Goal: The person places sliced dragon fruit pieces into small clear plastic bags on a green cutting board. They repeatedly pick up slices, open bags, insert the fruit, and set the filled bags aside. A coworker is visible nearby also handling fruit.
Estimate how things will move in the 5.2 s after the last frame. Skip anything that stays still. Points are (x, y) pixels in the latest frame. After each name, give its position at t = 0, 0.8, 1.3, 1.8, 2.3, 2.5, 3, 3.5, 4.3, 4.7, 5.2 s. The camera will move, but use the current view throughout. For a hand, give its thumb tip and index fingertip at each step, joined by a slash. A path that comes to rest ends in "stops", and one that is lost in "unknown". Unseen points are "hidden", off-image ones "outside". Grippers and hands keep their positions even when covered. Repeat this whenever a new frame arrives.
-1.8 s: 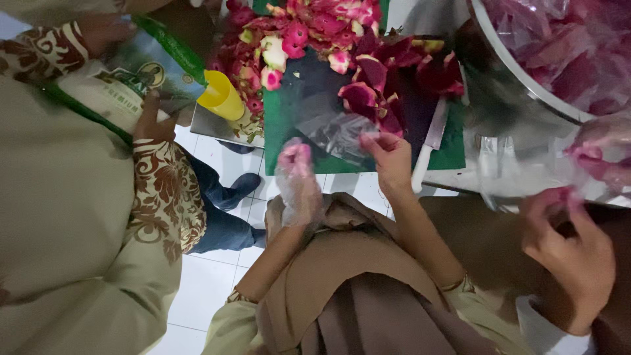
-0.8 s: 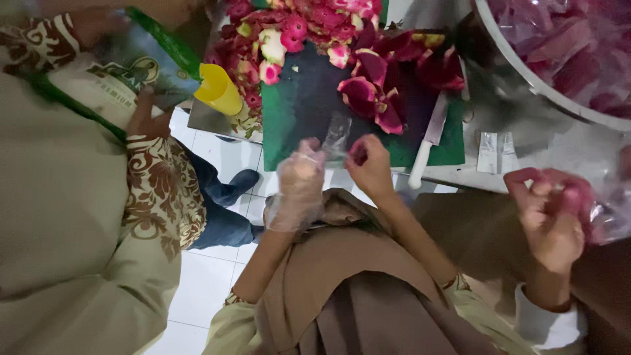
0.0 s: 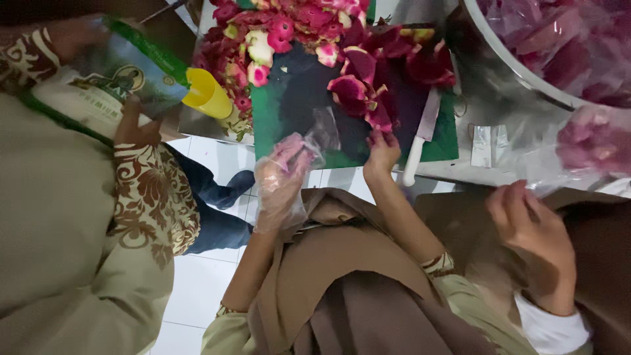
small clear plastic bag: (321, 133) (306, 133) (328, 139) (326, 149) (326, 143) (325, 143) (327, 144) (337, 130) (355, 114) (378, 97) (359, 125)
dragon fruit slice: (381, 113) (388, 129) (345, 159) (341, 154) (329, 153) (329, 153) (320, 151) (333, 145) (343, 144) (354, 136) (362, 125)
left hand: (308, 159)/(305, 144) (307, 152)/(310, 130) (333, 156)/(329, 131) (338, 160)/(333, 131) (326, 165)/(327, 133) (327, 163)/(330, 133) (319, 155)/(325, 125) (325, 128)/(316, 95) (356, 156)/(332, 90) (361, 140)/(365, 144) (358, 128)/(363, 130)
right hand: (379, 126)/(384, 126) (400, 149)/(415, 144) (354, 161)/(368, 149) (338, 155)/(351, 141) (343, 155)/(353, 136) (346, 151)/(364, 130) (350, 149)/(361, 130) (350, 122)/(348, 105) (382, 91)/(380, 84) (473, 57)/(468, 32) (363, 135)/(355, 119)

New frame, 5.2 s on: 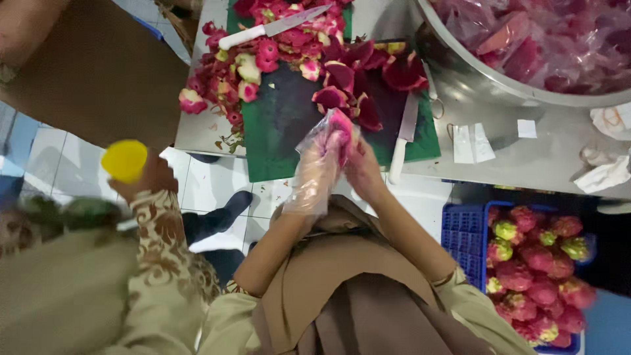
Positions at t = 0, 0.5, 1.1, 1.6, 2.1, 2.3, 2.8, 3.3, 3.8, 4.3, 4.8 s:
small clear plastic bag: (338, 131) (471, 79) (529, 71) stops
dragon fruit slice: (340, 131) (474, 77) (531, 74) stops
small clear plastic bag: hidden hidden hidden (473, 137) (487, 119) (461, 99) (336, 140) (308, 161) (289, 147) (301, 144) (292, 172)
left hand: (341, 136)/(347, 138) (289, 135)/(295, 127) (244, 159)/(265, 159) (283, 158)/(298, 160) (260, 166)/(278, 164) (288, 174)/(287, 153) (343, 166)/(304, 112) (295, 140)/(296, 134) (246, 133)/(248, 127) (304, 175)/(282, 150) (284, 169)/(280, 167)
right hand: (347, 143)/(338, 128) (492, 83)/(485, 77) (484, 128)/(494, 129) (485, 136)/(489, 139) (495, 118)/(500, 121) (480, 114)/(479, 117) (354, 144)/(345, 138) (330, 150)/(319, 160) (325, 159)/(319, 160) (315, 162)/(323, 166) (297, 176)/(314, 185)

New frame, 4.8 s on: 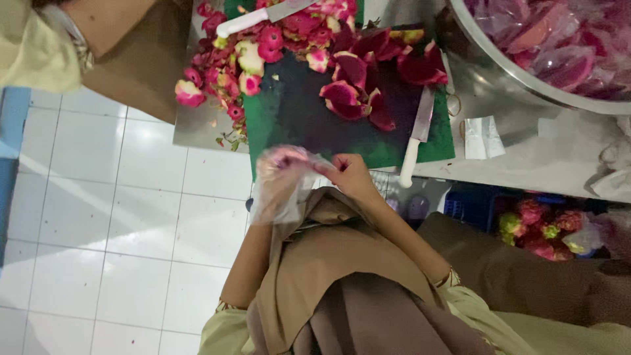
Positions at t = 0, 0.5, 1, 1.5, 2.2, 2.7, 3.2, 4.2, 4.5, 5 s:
small clear plastic bag: (314, 166) (315, 156) (322, 149) (321, 140) (333, 139) (329, 144) (327, 144) (333, 143) (340, 130) (346, 140)
dragon fruit slice: (381, 110) (378, 108) (381, 108) (390, 131) (359, 157) (330, 143) (331, 142) (331, 142) (338, 134) (339, 154)
left hand: (308, 162)/(304, 160) (303, 163)/(306, 153) (306, 158)/(306, 142) (316, 150)/(307, 133) (337, 158)/(341, 135) (333, 155)/(326, 125) (337, 152)/(329, 127) (320, 161)/(324, 126) (319, 155)/(330, 123) (343, 181)/(341, 135)
right hand: (318, 169)/(335, 178) (382, 124)/(395, 119) (382, 113)/(392, 108) (403, 139)/(413, 131) (350, 155)/(360, 142) (342, 144)/(348, 122) (342, 144)/(356, 124) (353, 135)/(361, 126) (357, 126)/(368, 119) (363, 114)/(377, 98)

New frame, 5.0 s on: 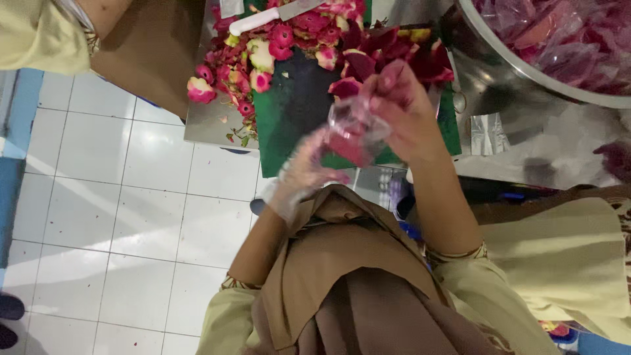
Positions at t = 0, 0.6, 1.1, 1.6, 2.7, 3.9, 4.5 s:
small clear plastic bag: (356, 130) (354, 137) (350, 128) (326, 129) (595, 58) hidden hidden
dragon fruit slice: (348, 145) (346, 171) (333, 160) (327, 132) (593, 63) hidden hidden
small clear plastic bag: hidden hidden hidden hidden hidden (524, 108) (373, 121)
left hand: (350, 173)/(349, 126) (337, 146)/(349, 153) (323, 140)/(337, 151) (312, 115)/(323, 110) (291, 122)/(300, 112) (268, 137)/(282, 130) (342, 132)/(347, 117)
right hand: (374, 104)/(389, 88) (380, 72)/(383, 58) (386, 63)/(392, 51) (338, 137)/(336, 111) (572, 69)/(584, 66) (552, 109)/(541, 101) (391, 119)/(388, 109)

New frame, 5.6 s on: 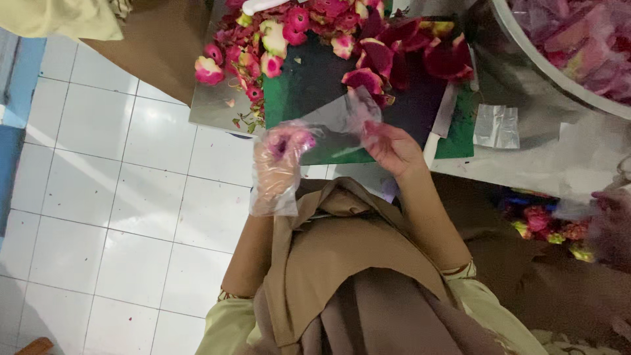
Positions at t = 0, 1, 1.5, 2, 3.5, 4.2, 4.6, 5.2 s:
small clear plastic bag: (337, 126) (343, 117) (322, 133) (335, 141) (342, 123) (360, 117) (364, 104) (355, 114)
dragon fruit slice: (362, 81) (362, 81) (362, 81) (370, 87) (361, 132) (366, 120) (364, 116) (349, 131)
left hand: (305, 136)/(303, 137) (333, 147)/(330, 136) (313, 135)/(311, 131) (309, 146)/(320, 134) (351, 144)/(362, 113) (355, 120)/(362, 93) (291, 84)/(290, 68) (313, 110)/(305, 88)
right hand: (379, 120)/(368, 114) (333, 160)/(340, 120) (334, 154)/(335, 131) (383, 109)/(395, 102) (352, 143)/(364, 119) (358, 136)/(363, 101) (383, 102)/(379, 88) (381, 97)/(375, 82)

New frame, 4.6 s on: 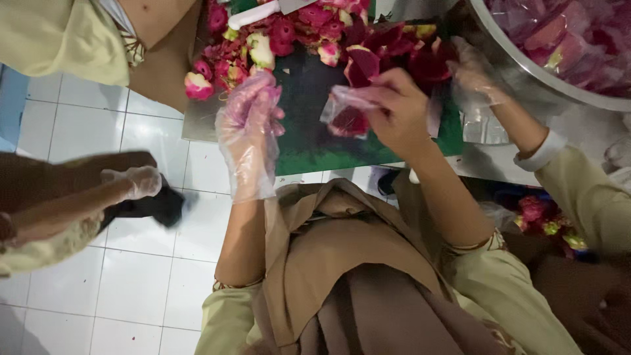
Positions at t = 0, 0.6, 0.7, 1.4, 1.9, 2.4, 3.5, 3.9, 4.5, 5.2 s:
small clear plastic bag: (346, 110) (338, 121) (335, 111) (351, 119) (362, 132) (374, 114) hidden hidden hidden hidden
dragon fruit slice: (348, 121) (333, 137) (336, 117) (343, 134) (365, 138) (381, 112) hidden hidden hidden hidden
small clear plastic bag: hidden hidden hidden hidden hidden hidden (491, 112) (474, 112) (487, 112) (518, 89)
left hand: (271, 96)/(269, 81) (295, 119)/(286, 99) (304, 124)/(288, 96) (352, 159)/(344, 100) (365, 158)/(368, 130) (358, 122)/(359, 109) (305, 140)/(315, 130) (312, 146)/(321, 136) (305, 145)/(314, 135) (304, 143)/(313, 132)
right hand: (364, 107)/(359, 94) (361, 103)/(354, 89) (360, 104)/(352, 90) (367, 108)/(363, 95) (370, 108)/(371, 87) (386, 126)/(362, 122) (473, 129)/(476, 122) (480, 124)/(490, 111) (498, 114)/(505, 114) (527, 97)/(533, 94)

